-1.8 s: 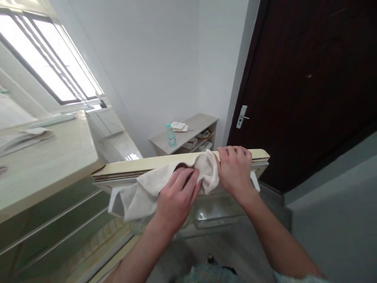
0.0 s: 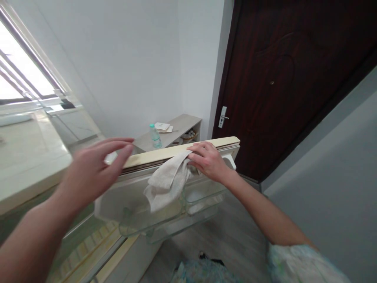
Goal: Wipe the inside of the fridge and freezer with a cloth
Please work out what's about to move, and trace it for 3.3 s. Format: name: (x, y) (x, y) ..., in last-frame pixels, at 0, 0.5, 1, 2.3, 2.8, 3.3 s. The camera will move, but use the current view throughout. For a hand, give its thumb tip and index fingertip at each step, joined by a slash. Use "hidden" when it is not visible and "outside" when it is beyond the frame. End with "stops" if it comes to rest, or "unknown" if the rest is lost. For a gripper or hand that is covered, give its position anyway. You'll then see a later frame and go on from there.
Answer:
off-white cleaning cloth: (170, 178) (168, 185) (185, 177) (233, 160) (236, 200) (223, 173)
cream fridge door with clear shelves: (174, 181) (164, 181) (163, 184) (164, 187) (163, 184) (166, 186)
left hand: (143, 150)/(143, 149) (158, 155)/(154, 162) (158, 155)/(156, 159) (159, 156)/(157, 157) stops
right hand: (187, 162)/(187, 159) (175, 168)/(176, 168) (209, 163)/(208, 164) (249, 154)/(246, 155) (235, 187)/(231, 187) (228, 172)/(231, 167)

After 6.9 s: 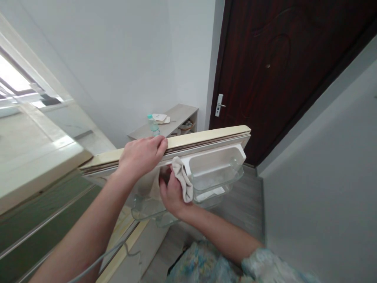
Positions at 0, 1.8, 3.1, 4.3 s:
off-white cleaning cloth: (181, 178) hidden (164, 204) (153, 196)

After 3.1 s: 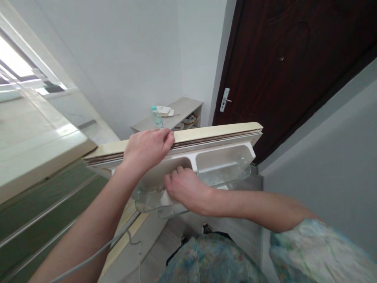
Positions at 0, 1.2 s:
off-white cleaning cloth: (168, 198) (156, 189)
right hand: (172, 184)/(172, 185) (147, 193)/(149, 194)

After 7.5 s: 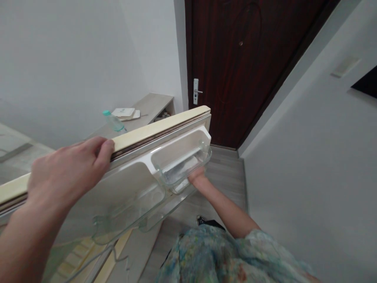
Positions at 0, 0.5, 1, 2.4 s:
off-white cleaning cloth: hidden (192, 160) (180, 179) (190, 176)

